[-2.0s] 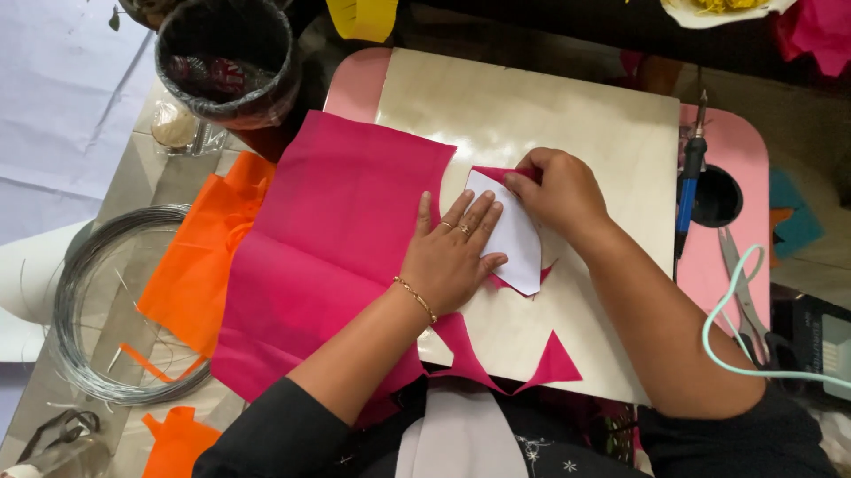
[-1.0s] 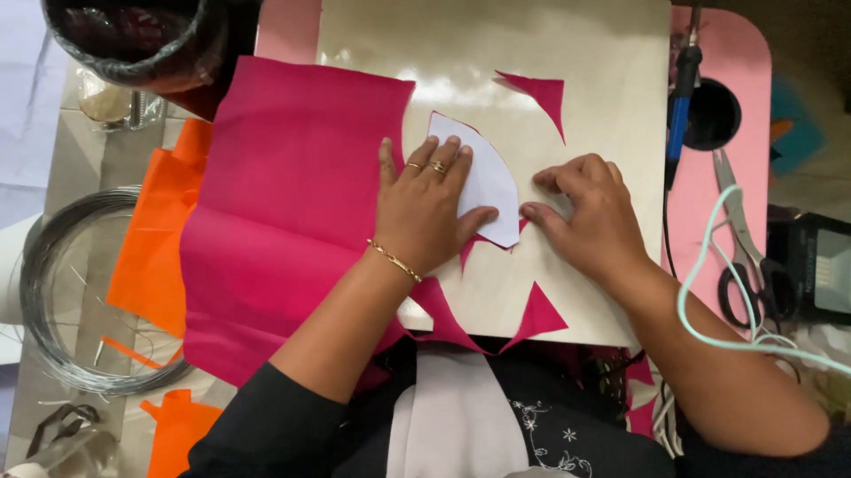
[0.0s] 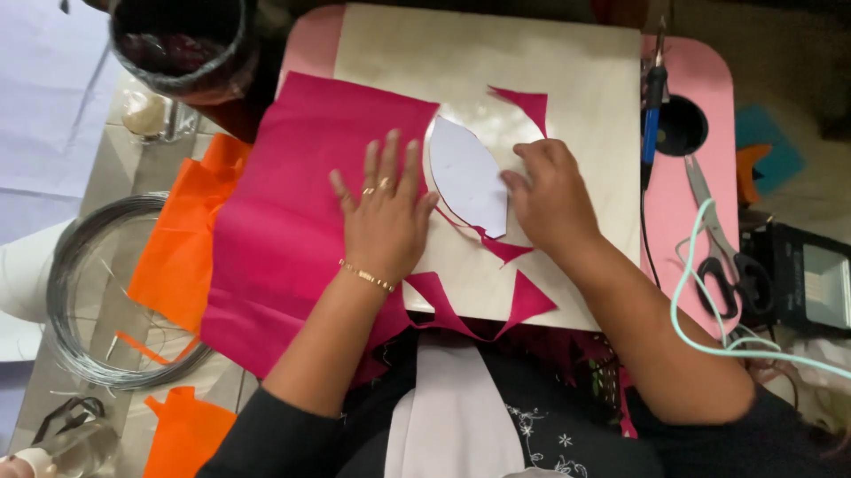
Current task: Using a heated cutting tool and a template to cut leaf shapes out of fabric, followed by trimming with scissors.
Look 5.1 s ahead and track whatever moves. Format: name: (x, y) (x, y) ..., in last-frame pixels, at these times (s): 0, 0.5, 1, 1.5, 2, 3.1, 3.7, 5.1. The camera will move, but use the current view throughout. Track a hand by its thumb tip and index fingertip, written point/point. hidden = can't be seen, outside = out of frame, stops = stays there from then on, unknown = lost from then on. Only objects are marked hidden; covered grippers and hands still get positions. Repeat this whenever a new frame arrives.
white leaf-shaped paper template: (468, 177) (468, 178) (527, 117) (542, 175) (531, 295) (615, 246) outside (534, 210)
large magenta fabric sheet: (312, 212) (308, 222) (304, 224) (266, 245) (266, 245) (266, 245) (334, 182) (321, 236)
magenta fabric leaf cutout: hidden hidden (469, 155) (453, 184) (459, 146) (700, 35) outside hidden
triangular magenta fabric scrap: (531, 105) (531, 105) (531, 105) (531, 105) (531, 105) (531, 105) (531, 105) (504, 134)
left hand: (435, 194)/(414, 144) (416, 215)/(388, 173) (413, 215)/(392, 177) (420, 170)/(429, 156) (422, 176)/(435, 153) (287, 94)/(337, 85) (396, 230)/(382, 185) (397, 223)/(387, 182)
right hand: (508, 172)/(518, 151) (462, 210)/(482, 154) (524, 131)/(546, 89) (555, 173)/(559, 152) (516, 249)/(498, 201) (646, 161)/(632, 206) outside (511, 176)/(508, 169)

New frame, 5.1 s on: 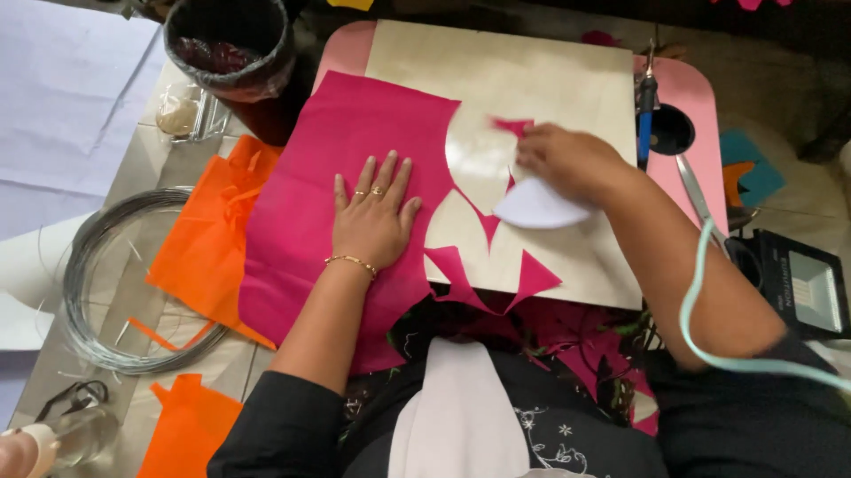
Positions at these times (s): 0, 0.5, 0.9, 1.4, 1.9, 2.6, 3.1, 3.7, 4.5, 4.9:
white leaf-shaped paper template: (539, 207) (589, 405) (560, 348) (560, 348) (538, 287) (322, 250) (399, 302) (389, 288) (413, 294) (415, 296)
large magenta fabric sheet: (346, 212) (385, 177) (413, 155) (403, 144) (402, 152) (399, 160) (399, 160) (403, 164) (393, 164) (394, 169)
triangular magenta fabric scrap: (515, 129) (505, 349) hidden hidden hidden hidden hidden hidden hidden hidden
jagged magenta fabric offcut: (452, 271) (452, 271) (452, 271) (548, 203) (545, 214) stops
black-handled scissors: (705, 219) (705, 219) (705, 219) (705, 219) (705, 219) (705, 219) (709, 232) (750, 279) (543, 294) (529, 265)
left hand: (418, 199)/(409, 164) (459, 136)/(438, 104) (467, 167)/(450, 124) (455, 198)/(448, 151) (463, 203)/(461, 161) (316, 210)/(324, 192) (403, 267)/(400, 274) (386, 264)/(383, 266) (408, 261)/(410, 238) (406, 260)/(408, 232)
right hand: (522, 159)/(519, 156) (540, 363)/(524, 335) (582, 294)/(573, 267) (538, 258)/(556, 214) (582, 187)/(570, 202) (603, 385)/(602, 384) (712, 271)/(724, 252) (747, 337)/(744, 305) (563, 346)/(528, 323) (540, 293)/(518, 299)

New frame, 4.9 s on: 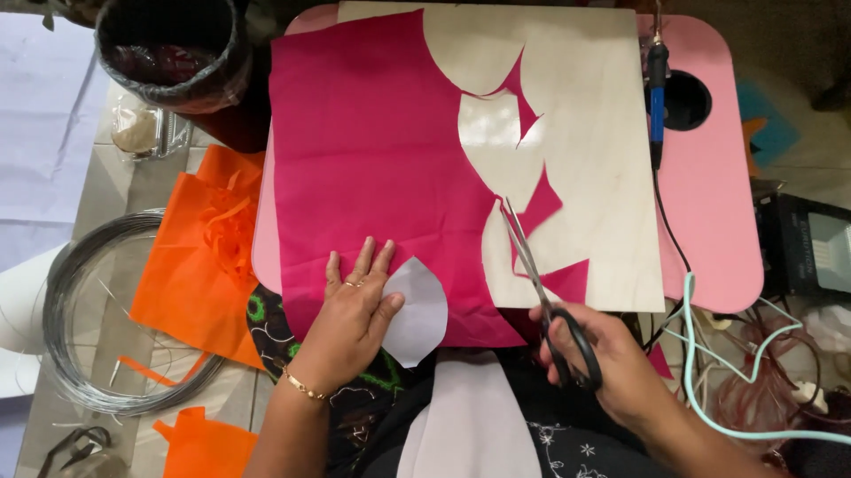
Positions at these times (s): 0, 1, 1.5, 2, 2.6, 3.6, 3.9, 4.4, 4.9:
white leaf-shaped paper template: (415, 311) (414, 310) (413, 317) (416, 319) (416, 317) (407, 308) (393, 289) (404, 220) (418, 229)
large magenta fabric sheet: (376, 179) (373, 181) (376, 190) (373, 195) (371, 195) (369, 193) (354, 176) (361, 136) (359, 136)
thin pointed magenta fabric scrap: (519, 93) (519, 93) (519, 93) (519, 93) (519, 93) (512, 85) (507, 196) hidden hidden
jagged magenta fabric offcut: (537, 212) (537, 212) (537, 212) (537, 212) (537, 212) (537, 212) (546, 229) (571, 355) (571, 355)
black-handled scissors: (540, 292) (529, 273) (500, 182) (482, 167) (477, 163) (532, 146) (553, 266) (705, 449) outside
left hand: (400, 295)/(399, 258) (398, 296)/(395, 251) (393, 306)/(391, 261) (391, 309)/(394, 274) (391, 308)/(389, 264) (387, 303)/(386, 259) (375, 273)/(375, 240) (392, 200)/(387, 199) (410, 210)/(399, 170)
right hand: (554, 320)/(528, 321) (528, 289)/(517, 295) (496, 181)/(500, 223) (476, 170)/(499, 210) (462, 168)/(489, 205) (503, 172)/(543, 194) (557, 328)/(577, 314) outside/(716, 454) outside

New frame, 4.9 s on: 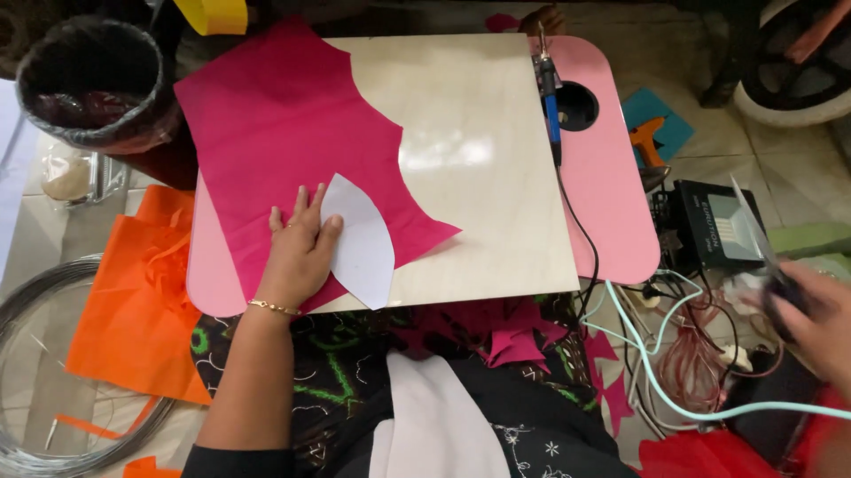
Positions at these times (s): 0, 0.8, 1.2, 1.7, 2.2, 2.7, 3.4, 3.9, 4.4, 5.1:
white leaf-shaped paper template: (359, 242) (362, 245) (393, 239) (482, 157) (382, 202) (389, 215) (391, 206) stops
large magenta fabric sheet: (293, 159) (294, 155) (290, 169) (298, 166) (291, 167) (303, 168) (308, 165) (312, 168) stops
black-handled scissors: (769, 263) (636, 189) stops
left hand: (337, 218)/(326, 185) (338, 222)/(329, 190) (372, 234)/(358, 192) (370, 237)/(356, 195) (386, 232)/(360, 183) (401, 238)/(374, 188) (405, 228)/(376, 180) (413, 241)/(386, 180) stops
right hand: (766, 300)/(773, 270) (683, 267)/(692, 277) (525, 392)/(517, 390) (470, 211)/(512, 178) (396, 219)/(409, 193) (431, 234)/(436, 225) (430, 231)/(432, 216) (431, 233)/(435, 217) (428, 244)/(430, 211) (422, 252)/(426, 216)

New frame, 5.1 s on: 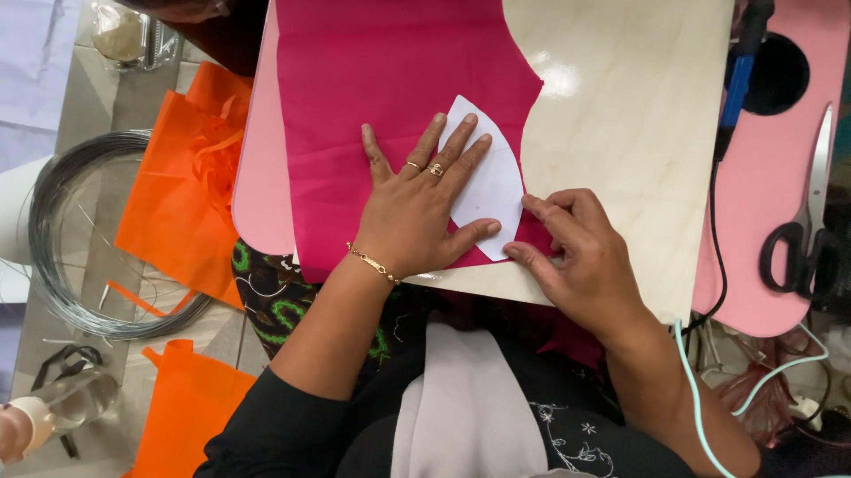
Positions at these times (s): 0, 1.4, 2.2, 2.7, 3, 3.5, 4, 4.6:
large magenta fabric sheet: (392, 113) (391, 115) (391, 107) (393, 110) (391, 106) (395, 81) stops
blue soldering iron: (741, 64) (741, 64) (741, 64) (741, 64) (741, 64) (741, 64) (741, 64) (767, 19)
right hand: (507, 245)/(525, 200) (508, 250)/(528, 193) (507, 253)/(521, 206) (507, 252)/(525, 194) (505, 252)/(530, 197) (618, 443)/(615, 446) unknown

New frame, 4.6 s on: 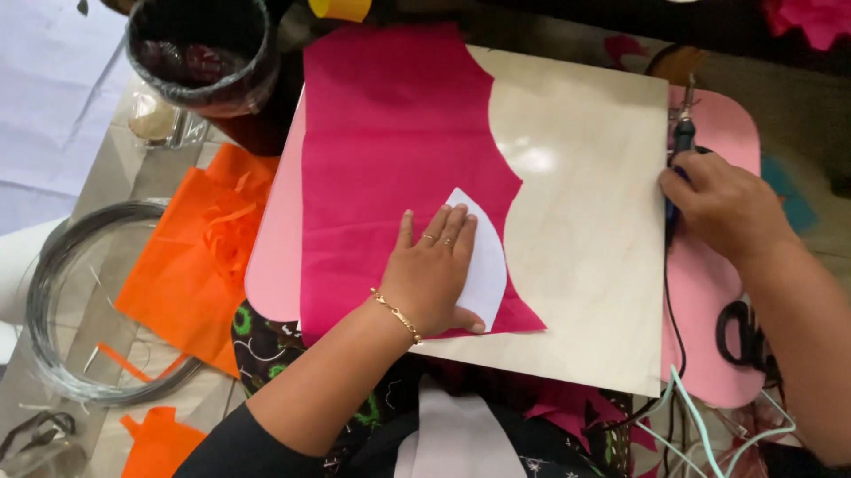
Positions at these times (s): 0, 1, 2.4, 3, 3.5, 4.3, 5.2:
blue soldering iron: (681, 153) (591, 246) (548, 213) (546, 210) (546, 212) (550, 216) (561, 229)
left hand: (480, 332)/(470, 218) (472, 298)/(468, 216) stops
right hand: (696, 188)/(673, 178) (566, 252)/(581, 244) (528, 225)/(540, 214) (527, 223)/(536, 209) (529, 225)/(542, 214) (537, 230)/(548, 218) (548, 242)/(560, 230)

